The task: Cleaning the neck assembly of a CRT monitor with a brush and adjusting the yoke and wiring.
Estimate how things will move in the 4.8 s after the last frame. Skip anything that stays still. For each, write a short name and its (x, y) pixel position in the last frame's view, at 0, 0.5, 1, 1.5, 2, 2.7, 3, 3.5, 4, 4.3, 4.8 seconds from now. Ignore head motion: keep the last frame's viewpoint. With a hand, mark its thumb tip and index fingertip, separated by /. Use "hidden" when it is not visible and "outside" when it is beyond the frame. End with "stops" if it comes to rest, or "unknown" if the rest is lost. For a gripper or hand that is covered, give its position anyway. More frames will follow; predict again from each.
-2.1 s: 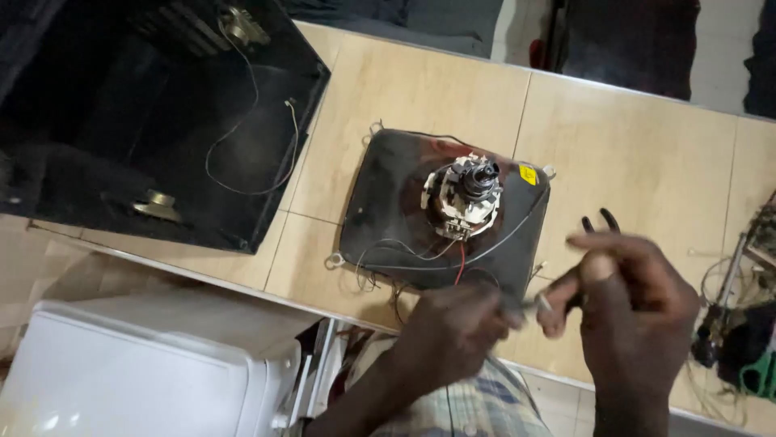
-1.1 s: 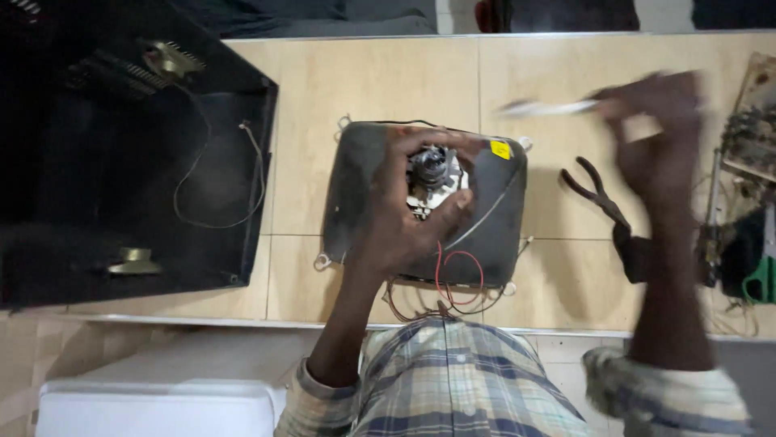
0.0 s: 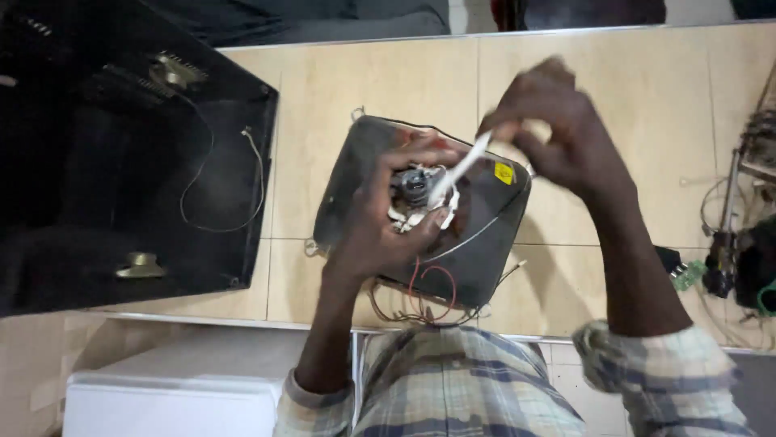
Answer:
dark gray CRT tube with yoke and wires: (421, 211) (423, 209) (425, 210) (420, 210) (398, 216) (386, 224) (392, 223) (389, 227) (391, 231) (399, 232) (384, 232)
white and green toothbrush: (485, 140) (479, 165) (541, 102) (498, 145) (490, 181) (465, 191) (602, 165) (504, 202) (585, 207) (558, 170) (473, 219)
left hand: (445, 211)/(436, 158) (462, 224)/(440, 142) (440, 218)/(435, 135) (449, 217)/(441, 136) (438, 202)/(400, 144) (452, 249)/(411, 150) (464, 247)/(413, 144) (443, 234)/(413, 157) (455, 241)/(405, 169) (459, 230)/(397, 170) (437, 220)/(411, 164)
right hand: (494, 126)/(483, 135) (494, 157)/(484, 161) (555, 90)/(549, 96) (517, 130)/(501, 138) (493, 184)/(494, 177) (465, 191)/(472, 190) (613, 159)/(616, 170) (503, 194)/(511, 196) (597, 193)/(588, 195) (567, 162)/(562, 184) (476, 211)/(488, 213)

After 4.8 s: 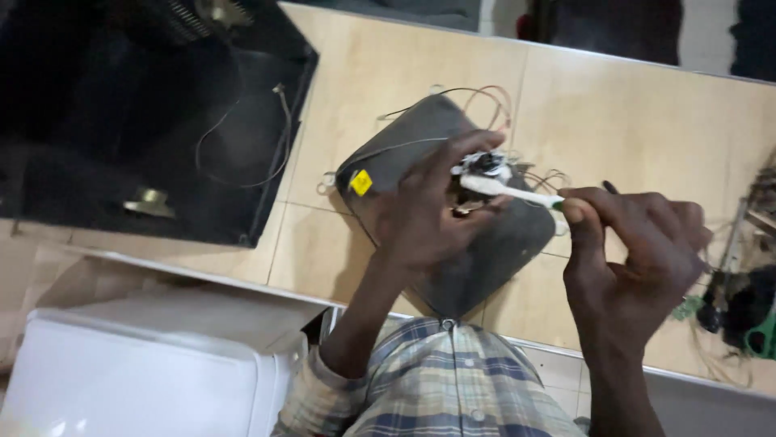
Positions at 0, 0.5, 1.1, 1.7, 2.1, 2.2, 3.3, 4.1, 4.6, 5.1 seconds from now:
dark gray CRT tube with yoke and wires: (447, 204) (452, 205) (457, 204) (450, 196) (438, 197) (435, 193) (435, 200) (515, 180) (515, 181) (513, 195)
white and green toothbrush: (555, 203) (591, 185) (598, 181) (702, 89) (638, 24) (629, 15) (574, 110) (551, 235) (542, 254) (627, 259)
left hand: (509, 200)/(500, 137) (511, 202)/(504, 138) (508, 204)/(501, 147) (506, 200)/(497, 139) (503, 203)/(493, 143) (500, 202)/(489, 139) (487, 207)/(490, 149) (516, 164)/(517, 139) (509, 168)/(507, 150) (510, 173)/(517, 138)
right hand: (565, 193)/(569, 200) (605, 173)/(594, 187) (605, 164)/(602, 170) (727, 78)/(707, 99) unknown

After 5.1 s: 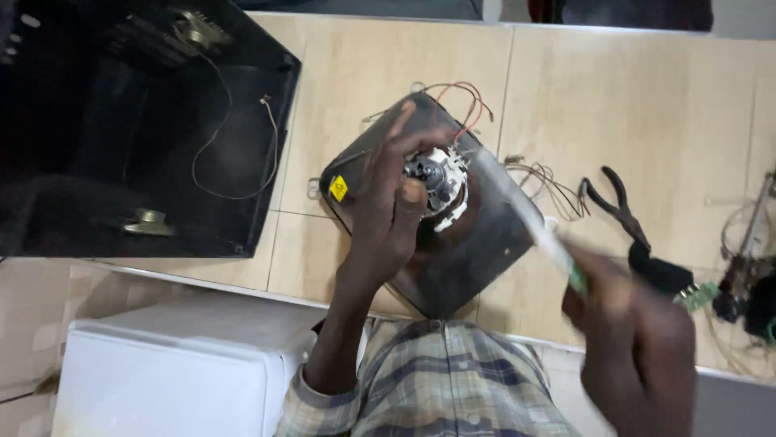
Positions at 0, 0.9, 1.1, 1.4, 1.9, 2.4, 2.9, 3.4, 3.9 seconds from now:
dark gray CRT tube with yoke and wires: (430, 203) (406, 223) (411, 218) (421, 223) (417, 238) (428, 233) (406, 223) (423, 226) (429, 223)
white and green toothbrush: (560, 259) (524, 136) (548, 149) (517, 154) (574, 123) (506, 147) (492, 173) (501, 187) (523, 139)
left hand: (413, 184)/(438, 142) (400, 185)/(432, 151) (399, 186)/(431, 149) (401, 189)/(429, 152) (406, 202)/(430, 155) (431, 214)/(429, 152) (429, 208)/(425, 153) (459, 220)/(417, 147) (454, 222)/(420, 146)
right hand: (580, 271)/(538, 235) (535, 134)/(534, 131) (558, 149)/(554, 131) (543, 137)/(539, 127) (580, 122)/(560, 128) (511, 145)/(503, 147) (502, 166)/(497, 163) (503, 187)/(507, 178) (534, 140)/(528, 147)

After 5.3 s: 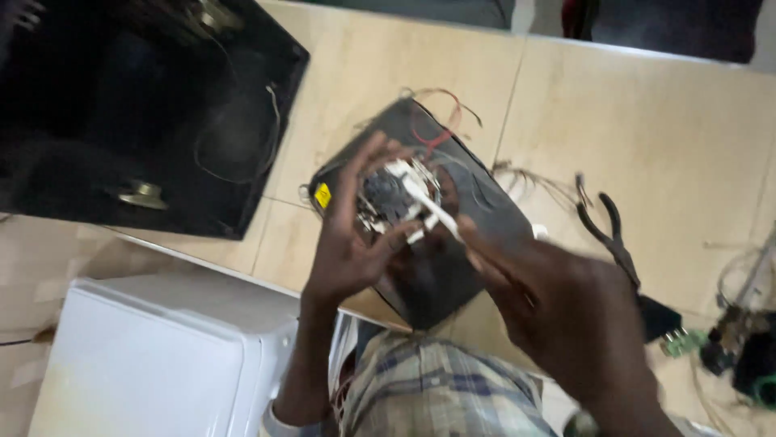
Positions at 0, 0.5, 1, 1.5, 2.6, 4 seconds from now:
dark gray CRT tube with yoke and wires: (420, 212) (420, 205) (422, 218) (433, 228) (444, 220) (455, 244)
white and green toothbrush: (455, 227) (445, 217) (447, 234) (439, 232) (450, 246) (528, 285)
small black cloth: (657, 318) (657, 318) (657, 318) (657, 318) (657, 318) (639, 315)
left hand: (421, 223)/(379, 140) (414, 222)/(398, 153) (401, 230)/(390, 137) (400, 231)/(375, 144) (426, 239)/(399, 155) (419, 238)/(409, 169)
right hand: (484, 262)/(460, 223) (467, 254)/(455, 217) (461, 260)/(452, 226) (452, 253)/(439, 221) (458, 285)/(452, 247) (649, 319)/(654, 311)

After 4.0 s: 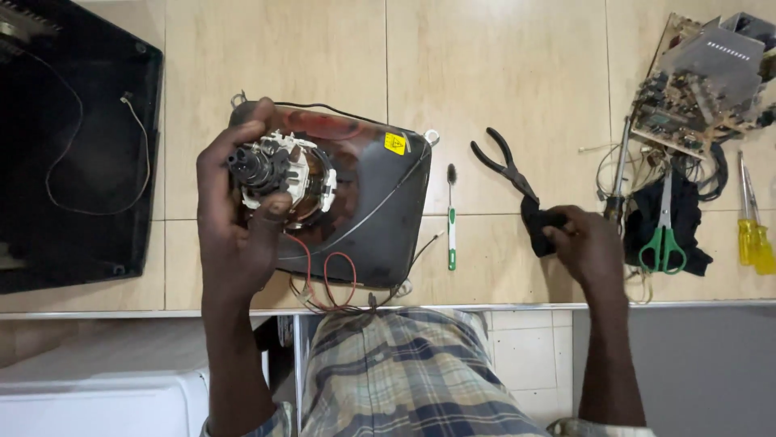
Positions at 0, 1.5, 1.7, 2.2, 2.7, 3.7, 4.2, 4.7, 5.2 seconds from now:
dark gray CRT tube with yoke and wires: (327, 194) (262, 209) (261, 201) (265, 201) (260, 198) (252, 191) (249, 211) (240, 218) (239, 225)
small black cloth: (542, 227) (326, 199) (311, 175) (323, 188) (362, 154) (294, 116) (296, 133) (303, 146) (305, 143)
left hand: (280, 195)/(256, 127) (250, 208)/(231, 132) (261, 201)/(236, 129) (261, 199)/(237, 127) (262, 203)/(243, 129) (235, 197)/(254, 119) (274, 199)/(246, 130) (264, 209)/(257, 133) (255, 211)/(257, 136)
right hand: (552, 228)/(554, 220) (303, 184)/(318, 171) (287, 147)/(312, 150) (293, 172)/(319, 167) (370, 115)/(373, 111) (287, 141)/(281, 134) (282, 139)/(299, 146) (297, 151)/(308, 158) (292, 146)/(321, 167)

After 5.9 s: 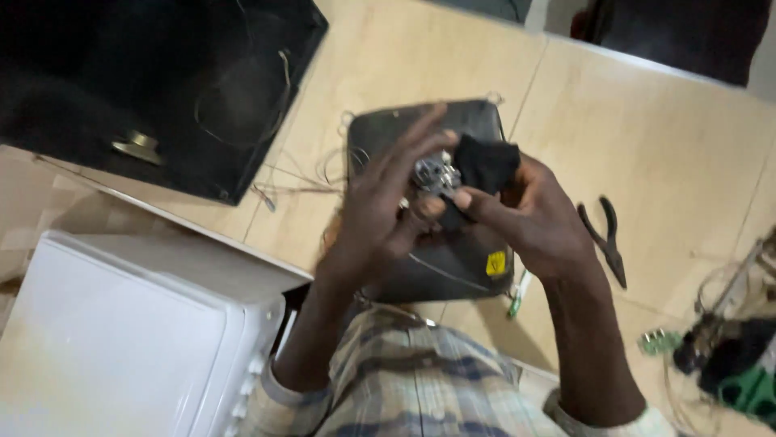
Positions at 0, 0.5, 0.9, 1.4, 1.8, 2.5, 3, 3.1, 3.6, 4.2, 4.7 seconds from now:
dark gray CRT tube with yoke and wires: (429, 200) (455, 196) (454, 197) (436, 205) (433, 204) (438, 200) (448, 191) (444, 194) (441, 194) (418, 209) (437, 202)
small black cloth: (485, 166) (534, 177) (499, 188) (481, 192) (484, 181) (501, 166) (478, 202) (480, 201) (501, 174) (489, 202) (493, 193)
left hand: (440, 202)/(454, 133) (452, 199)/(458, 142) (442, 183)/(455, 149) (434, 195)/(452, 153) (424, 199)/(452, 157) (425, 186)/(460, 149) (437, 189)/(445, 156) (439, 189)/(445, 159) (444, 167)/(453, 148) (428, 197)/(448, 169) (435, 194)/(468, 168)
right hand: (456, 198)/(458, 170) (582, 195)/(537, 171) (466, 178)/(469, 161) (459, 184)/(466, 163) (459, 177)/(470, 155) (498, 152)/(503, 138) (466, 178)/(472, 160) (461, 161)/(466, 149) (465, 162)/(466, 140) (460, 182)/(464, 166) (465, 178)/(481, 168)

